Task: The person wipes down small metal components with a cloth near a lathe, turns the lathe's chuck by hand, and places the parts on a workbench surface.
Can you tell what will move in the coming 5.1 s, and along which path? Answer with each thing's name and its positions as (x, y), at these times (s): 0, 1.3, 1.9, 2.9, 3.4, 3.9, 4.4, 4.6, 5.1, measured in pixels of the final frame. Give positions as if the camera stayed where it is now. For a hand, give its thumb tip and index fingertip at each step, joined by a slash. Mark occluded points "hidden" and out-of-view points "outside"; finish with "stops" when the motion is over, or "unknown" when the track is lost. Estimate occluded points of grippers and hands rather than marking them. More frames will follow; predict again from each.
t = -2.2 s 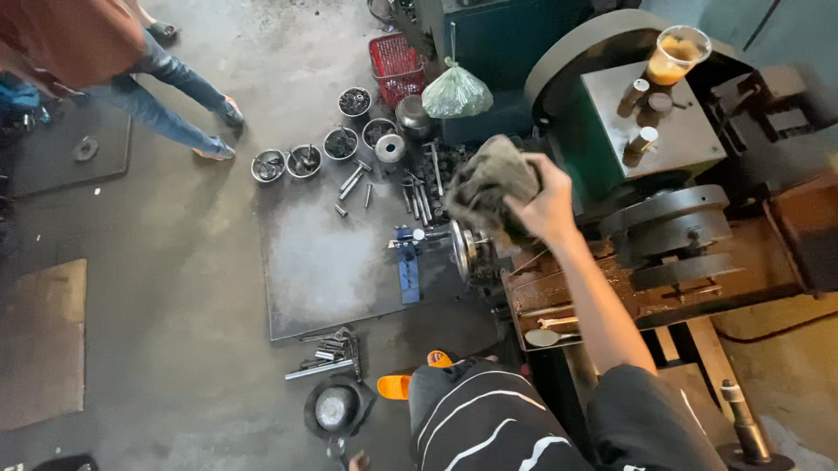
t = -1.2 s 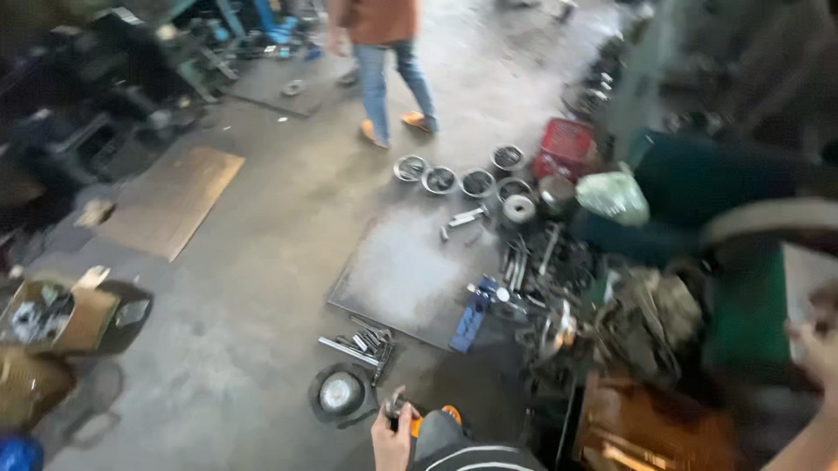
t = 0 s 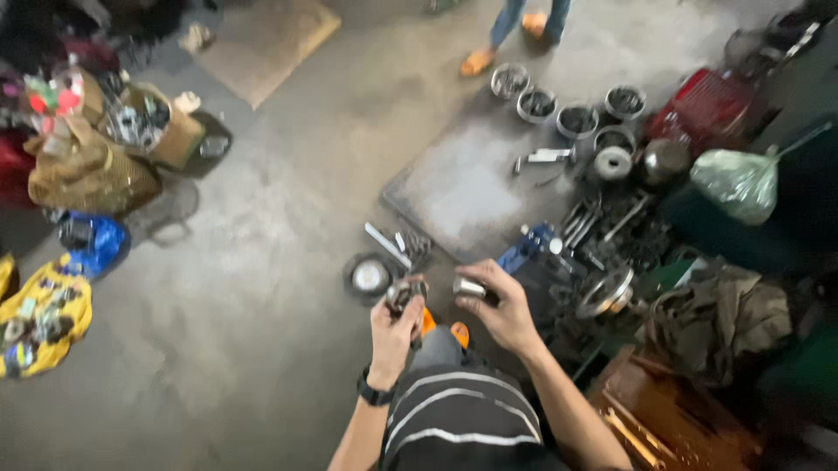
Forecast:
shiny steel cylindrical pin: (471, 288) (504, 320) (506, 320) (534, 318) (522, 319) (512, 320) (488, 315) (483, 316) (488, 298)
steel connecting rod: (405, 296) (437, 302) (438, 299) hidden hidden hidden (363, 270) (408, 284) (453, 295)
left hand: (421, 298)/(425, 282) (452, 299)/(456, 288) (457, 298)/(459, 289) unknown
right hand: (456, 299)/(457, 270) (501, 311)/(491, 316) (499, 312)/(495, 319) (526, 310)/(523, 314) (516, 310)/(514, 315) (506, 319)/(504, 314) (483, 320)/(482, 310) (482, 317)/(479, 309) (482, 303)/(482, 292)

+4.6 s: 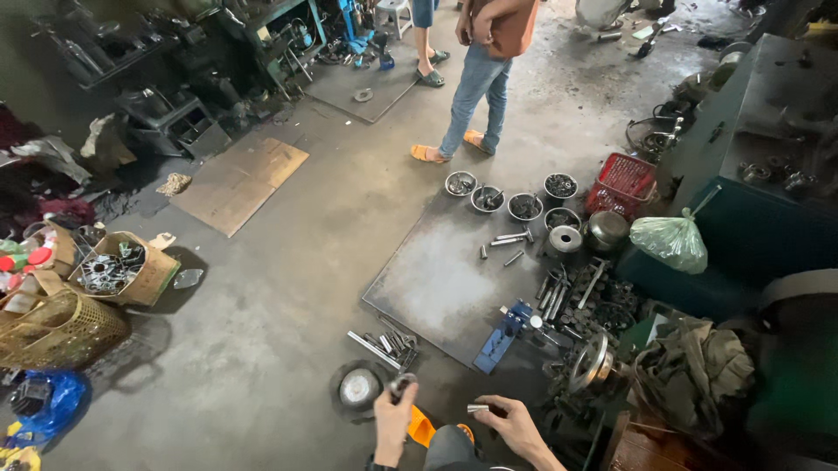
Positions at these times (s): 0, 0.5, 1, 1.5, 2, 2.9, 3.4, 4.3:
shiny steel cylindrical pin: (478, 408) (476, 388) (476, 394) (477, 388) (475, 394) (480, 371) (480, 375) (463, 381)
steel connecting rod: (399, 389) (444, 392) (444, 398) (454, 387) (459, 394) (464, 375) (471, 378) (457, 395)
left hand: (415, 385)/(413, 382) (458, 391)/(461, 381) (461, 396)/(461, 382) (446, 392)/(446, 361) (453, 400)/(454, 371) (465, 377)/(465, 362) (480, 384)/(471, 367) (458, 399)/(453, 401)
right hand: (477, 409)/(472, 402) (474, 395)/(471, 383) (473, 403)/(470, 387) (474, 396)/(475, 378) (476, 401)/(472, 383) (489, 343)/(468, 344) (481, 342)/(467, 363) (463, 352)/(457, 376)

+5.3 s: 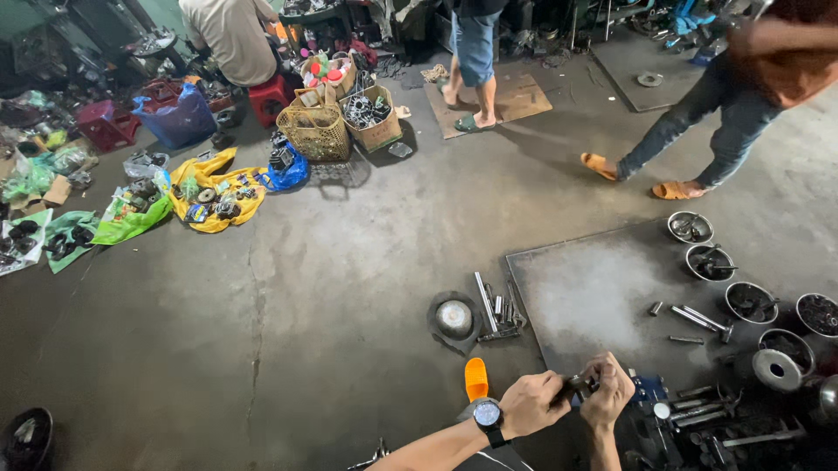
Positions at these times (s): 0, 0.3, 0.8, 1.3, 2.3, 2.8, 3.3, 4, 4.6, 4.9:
shiny steel cylindrical pin: (587, 385) (585, 389) (594, 405) (612, 412) (559, 448) (614, 404) (573, 392) (576, 391) (588, 398) (591, 401)
steel connecting rod: (567, 389) (569, 394) (575, 400) (593, 405) (570, 422) (589, 404) (563, 401) (566, 402) (586, 426) (584, 431)
left hand: (566, 395)/(561, 389) (568, 403)/(565, 399) (576, 410)/(584, 406) (577, 420)/(590, 408) (584, 436)/(575, 422) (585, 400)/(561, 442) (566, 400)/(563, 430) (565, 396)/(555, 443) (580, 399)/(603, 376) (574, 406)/(589, 384)
right hand: (613, 362)/(583, 378) (611, 369)/(592, 388) (618, 375)/(603, 395) (642, 394)/(615, 391) (564, 462)/(569, 461) (625, 417)/(581, 365) (628, 401)/(596, 385) (601, 384)/(589, 415) (617, 399)/(610, 428) (622, 403)/(612, 431)

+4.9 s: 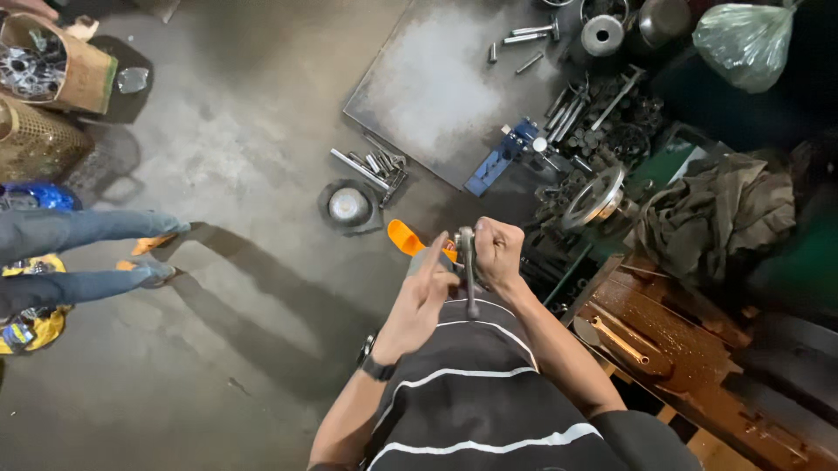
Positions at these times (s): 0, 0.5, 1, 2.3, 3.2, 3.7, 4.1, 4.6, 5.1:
shiny steel cylindrical pin: (460, 239) (453, 251) (453, 247) (454, 249) (439, 227) (430, 215) (443, 198) (437, 236) (432, 270)
steel connecting rod: (469, 271) (454, 227) (464, 275) (456, 265) (438, 258) (443, 245) (432, 211) (432, 242) (405, 267)
left hand: (439, 277)/(443, 237) (422, 232)/(443, 185) (439, 284)/(437, 235) (403, 287)/(430, 222) (396, 269)/(407, 282) (439, 235)/(444, 235) (438, 221)/(446, 219) (423, 240)/(422, 259) (413, 268)/(397, 282)
right hand: (483, 222)/(490, 250) (475, 226)/(482, 258) (476, 226)/(484, 257) (474, 229)/(481, 261) (461, 231)/(472, 262) (450, 194)/(456, 224) (410, 216)/(426, 171) (429, 228)/(429, 219) (431, 290)/(442, 250)

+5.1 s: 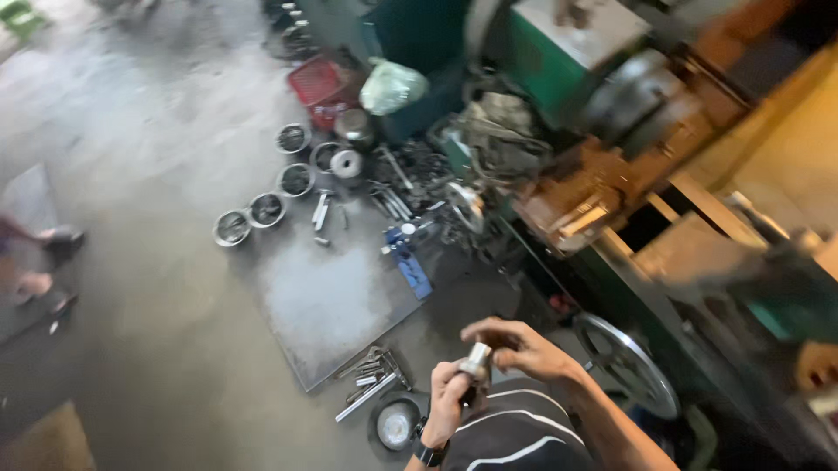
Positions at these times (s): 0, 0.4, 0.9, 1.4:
shiny steel cylindrical pin: (479, 353) (454, 360) (466, 324) (420, 379)
steel connecting rod: (470, 377) (451, 382) (420, 379) (413, 363)
left hand: (473, 370)/(481, 390) (450, 373)/(457, 388) (413, 366)/(422, 362) (394, 372)/(427, 339)
right hand: (494, 358)/(464, 337) (456, 375)/(440, 367) (460, 335)/(456, 321) (422, 385)/(417, 368)

